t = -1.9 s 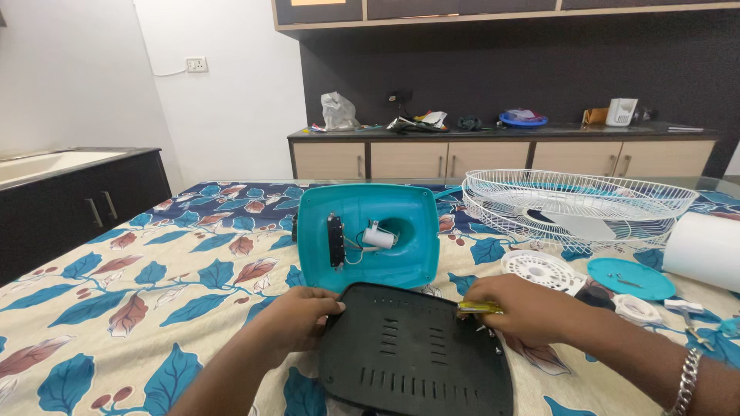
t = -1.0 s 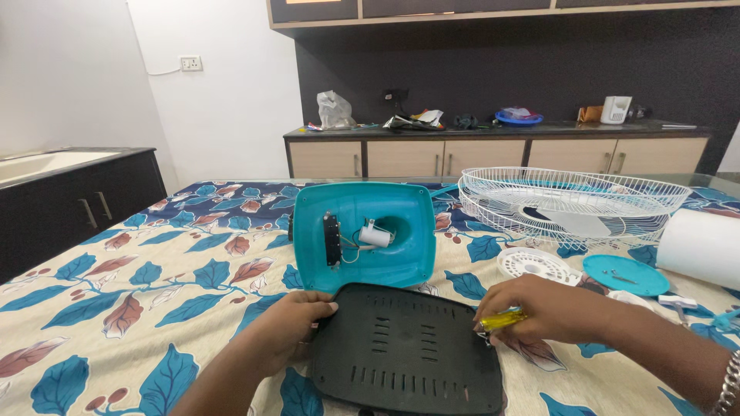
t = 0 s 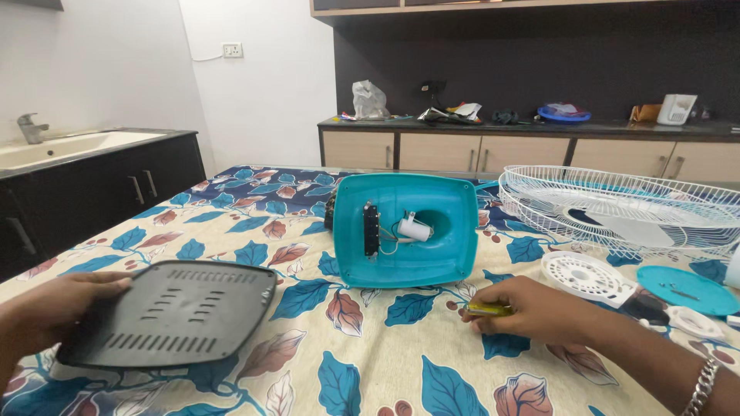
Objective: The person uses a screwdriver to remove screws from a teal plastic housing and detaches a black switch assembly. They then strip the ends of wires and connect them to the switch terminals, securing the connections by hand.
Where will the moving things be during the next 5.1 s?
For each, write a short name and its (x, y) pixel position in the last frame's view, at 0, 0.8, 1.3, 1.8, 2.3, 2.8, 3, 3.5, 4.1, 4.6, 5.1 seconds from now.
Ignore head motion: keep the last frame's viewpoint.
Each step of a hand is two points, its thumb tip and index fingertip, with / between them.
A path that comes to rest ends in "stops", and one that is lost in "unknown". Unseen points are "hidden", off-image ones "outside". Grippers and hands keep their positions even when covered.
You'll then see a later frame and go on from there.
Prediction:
black vented base plate: (176, 312) (99, 317) (115, 323) stops
yellow screwdriver: (487, 309) (475, 309) (476, 308) (480, 309) (479, 313) (481, 313) (480, 313) (480, 313) (480, 315) (496, 287) (496, 283)
teal plastic fan housing: (405, 230) (405, 230) (405, 230) (405, 230) (405, 230) (405, 230) (405, 230) (405, 230) (405, 230) (416, 238) (423, 251)
bunch of small silver screws: (265, 296) (187, 311) (182, 309) (182, 309) (171, 311) (141, 307) (127, 305) (83, 298) stops
left hand: (123, 282)/(132, 287) (64, 272)/(62, 281) (152, 322)/(153, 309) (177, 342)/(162, 342) (177, 315)/(198, 297) (125, 301)/(145, 302) (109, 294)/(116, 298) (75, 289)/(77, 286) (327, 245)/(304, 224) (355, 265)/(350, 239) (388, 263)/(355, 204)
right hand: (471, 330)/(459, 317) (461, 325)/(453, 317) (462, 324)/(453, 317) (460, 321)/(460, 318) (456, 323)/(454, 315) (458, 324)/(460, 318) (460, 324)/(460, 318) (457, 324)/(460, 318) (460, 326)/(463, 314) (474, 289)/(478, 287) (484, 290)/(478, 273)

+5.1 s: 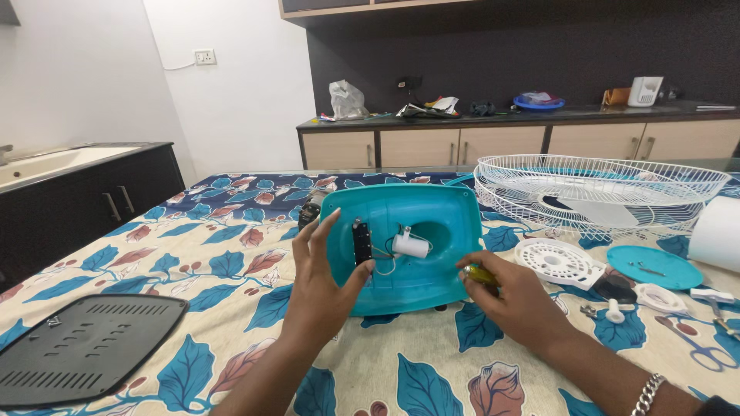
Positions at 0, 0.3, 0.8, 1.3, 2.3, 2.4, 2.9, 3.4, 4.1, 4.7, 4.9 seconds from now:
yellow screwdriver: (479, 275) (499, 265) (429, 242) (401, 237) (376, 234) (372, 234) (373, 240) (380, 230) (362, 237) (347, 245) (350, 251)
left hand: (368, 263)/(331, 205) (384, 260)/(353, 213) (373, 254)/(355, 216) (375, 256)/(357, 218) (362, 252)/(356, 221) (359, 249)/(353, 223) (357, 243)/(354, 221) (358, 244)/(354, 221) (358, 251)/(352, 224) (351, 255)/(347, 229) (355, 252)/(346, 229)
right hand: (467, 282)/(460, 266) (483, 268)/(467, 260) (405, 239)/(420, 237) (380, 238)/(400, 232) (348, 233)/(369, 225) (346, 235)/(370, 226) (353, 246)/(357, 229) (372, 236)/(378, 214) (351, 254)/(361, 234) (353, 258)/(320, 248) (352, 259)/(338, 237)

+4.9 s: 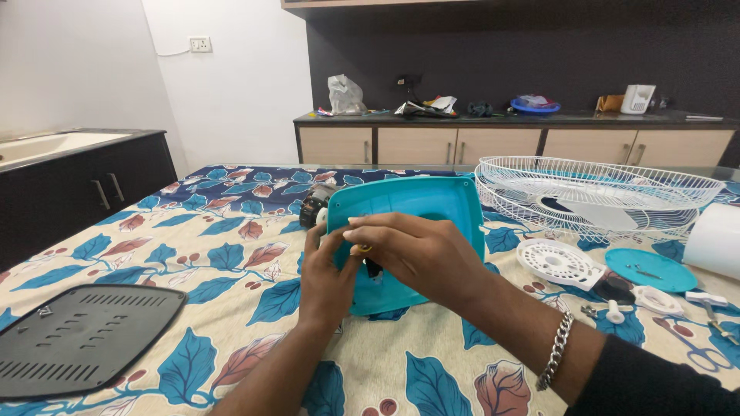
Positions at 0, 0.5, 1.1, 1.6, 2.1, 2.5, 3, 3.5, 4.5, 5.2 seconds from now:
yellow screwdriver: (363, 246) (372, 232) (373, 227) (371, 235) (369, 242) (368, 247) hidden hidden (373, 237) (379, 228)
left hand: (361, 248)/(353, 225) (376, 256)/(354, 228) (369, 254)/(350, 222) stops
right hand: (365, 255)/(351, 232) (374, 248)/(358, 219) (375, 244)/(355, 212) (376, 246)/(357, 222) (372, 251)/(348, 230) (364, 259)/(352, 240) (367, 259)/(353, 230) (361, 265)/(345, 248) (364, 260)/(353, 229) (365, 246)/(364, 217)

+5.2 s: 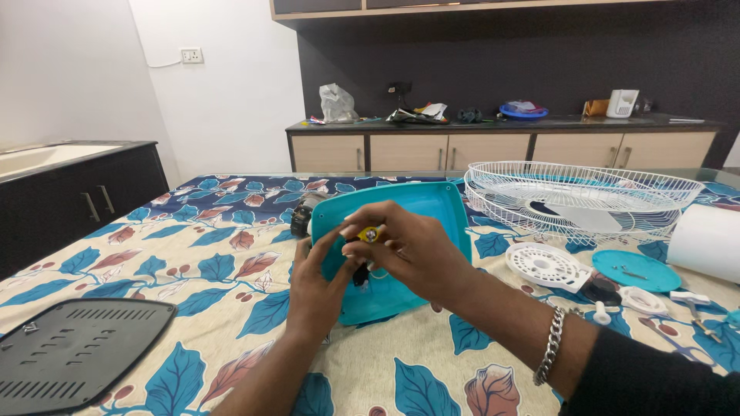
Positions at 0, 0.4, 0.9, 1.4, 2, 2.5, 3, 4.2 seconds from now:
yellow screwdriver: (369, 235) (355, 234) (365, 246) (372, 250) (363, 248) (356, 246) (358, 258) (377, 253)
left hand: (357, 259)/(342, 225) (357, 259)/(341, 227) (355, 260)/(343, 228) (356, 259)/(343, 227) (356, 260)/(341, 228) (351, 258)/(340, 233) (352, 256)/(352, 214) (362, 234)/(356, 225)
right hand: (356, 253)/(354, 224) (359, 249)/(341, 232) (353, 261)/(348, 238) (367, 257)/(339, 241) (367, 256)/(350, 242) (352, 262)/(342, 234) (359, 272)/(344, 247) (382, 265)/(380, 244)

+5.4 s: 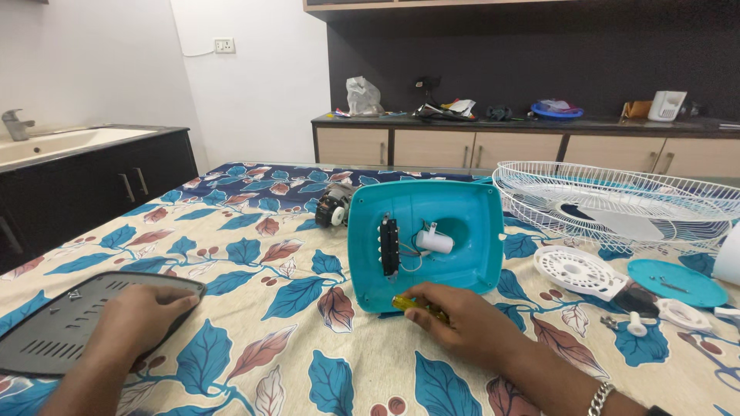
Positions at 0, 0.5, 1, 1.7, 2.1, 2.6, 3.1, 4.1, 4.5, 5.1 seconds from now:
yellow screwdriver: (416, 306) (453, 264) (490, 257) (473, 263) (473, 261) (468, 243) (459, 239) (455, 239) (451, 238) (457, 248)
left hand: (193, 305)/(191, 300) (200, 238)/(196, 227) (428, 224)/(428, 202) (426, 244)/(422, 227) (427, 241)/(422, 227) (429, 239)/(434, 219) (432, 237)/(433, 222) (426, 235)/(430, 222) stops
right hand: (410, 315)/(406, 301) (443, 273)/(447, 254) (475, 255)/(489, 248) (458, 261)/(459, 250) (456, 255)/(462, 250) (448, 235)/(453, 236) (426, 250)/(436, 256) (448, 256)/(456, 237) (444, 253)/(442, 225) (458, 266)/(448, 236)

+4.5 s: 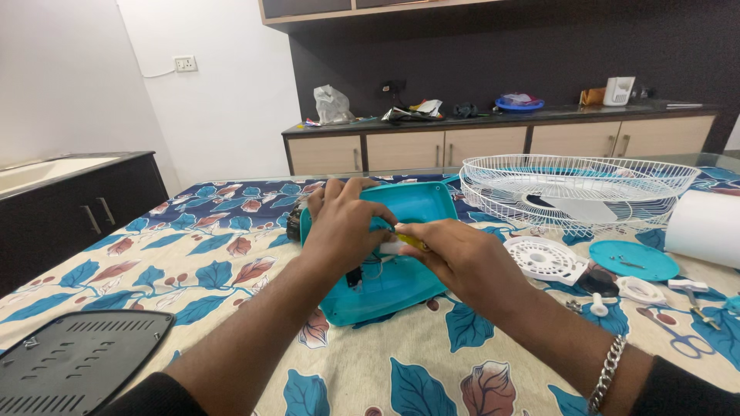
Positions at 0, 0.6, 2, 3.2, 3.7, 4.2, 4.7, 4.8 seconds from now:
yellow screwdriver: (412, 242) (421, 250) (401, 240) hidden (395, 244) (399, 226) (406, 237) (409, 237)
right hand: (406, 257)/(402, 229) (423, 268)/(412, 238) (410, 246)/(412, 248) (388, 265)/(371, 249) (390, 268)/(381, 237) (411, 239)/(389, 215) (402, 254)/(395, 231) (404, 254)/(397, 231)

